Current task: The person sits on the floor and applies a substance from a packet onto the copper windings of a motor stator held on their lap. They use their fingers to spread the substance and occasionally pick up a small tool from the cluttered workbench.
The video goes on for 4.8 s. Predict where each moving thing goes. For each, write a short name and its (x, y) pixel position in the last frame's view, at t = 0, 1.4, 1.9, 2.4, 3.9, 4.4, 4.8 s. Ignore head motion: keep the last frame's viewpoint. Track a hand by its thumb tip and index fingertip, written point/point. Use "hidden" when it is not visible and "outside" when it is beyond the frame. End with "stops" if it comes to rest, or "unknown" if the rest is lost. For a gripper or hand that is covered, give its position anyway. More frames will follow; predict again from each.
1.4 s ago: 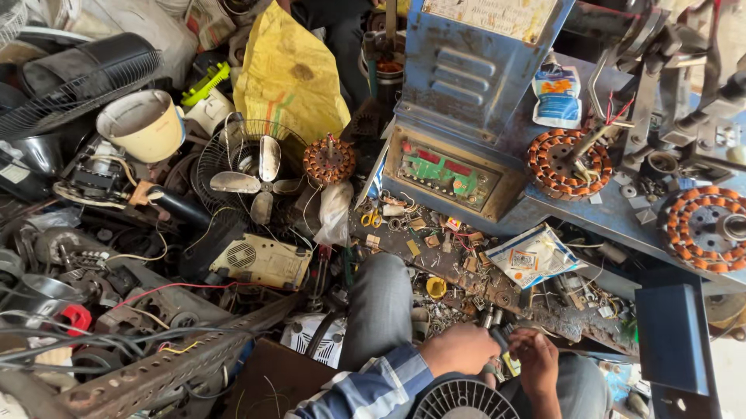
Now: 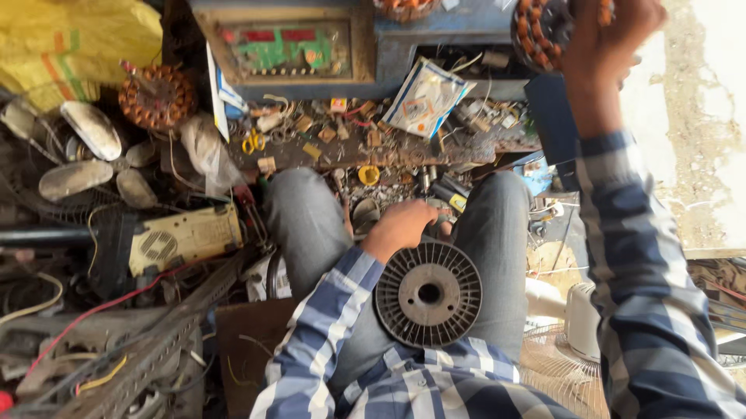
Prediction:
left hand: (413, 229)/(429, 221) (303, 150)/(279, 117) (299, 147)/(287, 118) (295, 146)/(283, 118) (310, 153)/(332, 178) (326, 162)/(350, 189) (330, 172)/(355, 198)

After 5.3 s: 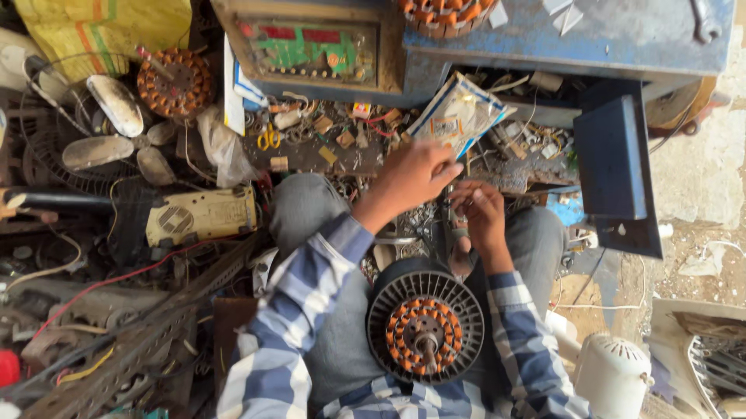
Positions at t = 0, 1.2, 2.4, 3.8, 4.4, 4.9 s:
blue-handled screwdriver: hidden hidden (505, 175) (500, 110) (580, 140) (574, 72)
left hand: (460, 176)/(444, 175) (450, 201)/(451, 196) (503, 186)/(509, 176) (477, 147)/(493, 121) (478, 144)/(481, 135) (494, 187)/(496, 172)
right hand: (476, 192)/(462, 184) (508, 163)/(512, 160) (515, 197)/(547, 167) (513, 137)/(519, 129) (586, 162)/(606, 159) (576, 102)/(592, 89)

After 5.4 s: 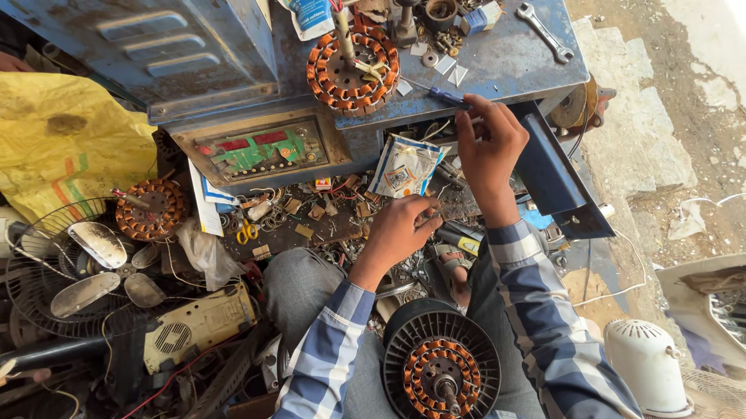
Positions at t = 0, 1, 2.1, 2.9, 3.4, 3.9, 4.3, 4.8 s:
white and blue packet with orange label: (407, 166) (407, 166) (407, 166) (407, 166) (407, 166) (407, 166) (411, 152) (418, 138)
left hand: (441, 221)/(438, 204) (454, 238)/(452, 221) (452, 248)/(450, 231) (200, 271)/(193, 259) (447, 284)/(438, 286) (436, 268)/(432, 270) (390, 186)/(383, 176) (401, 144)/(383, 125)
right hand: (461, 111)/(469, 96) (430, 228)/(428, 230) (450, 228)/(444, 223) (493, 261)/(478, 260) (474, 266)/(466, 265) (457, 248)/(452, 244) (460, 142)/(464, 124) (455, 125)/(457, 126)

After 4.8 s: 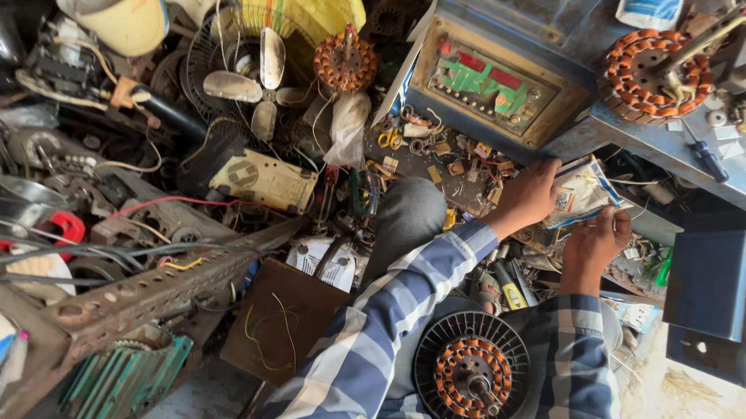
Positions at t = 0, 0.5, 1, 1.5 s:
white and blue packet with orange label: (584, 192) (590, 203) (487, 156) (379, 50)
left hand: (560, 186)/(557, 161) (565, 194)/(559, 189) (433, 151)/(432, 152) (363, 63)/(355, 49)
right hand: (612, 206)/(613, 207) (628, 217)/(628, 216) (567, 243)/(570, 220) (543, 288)/(538, 277)

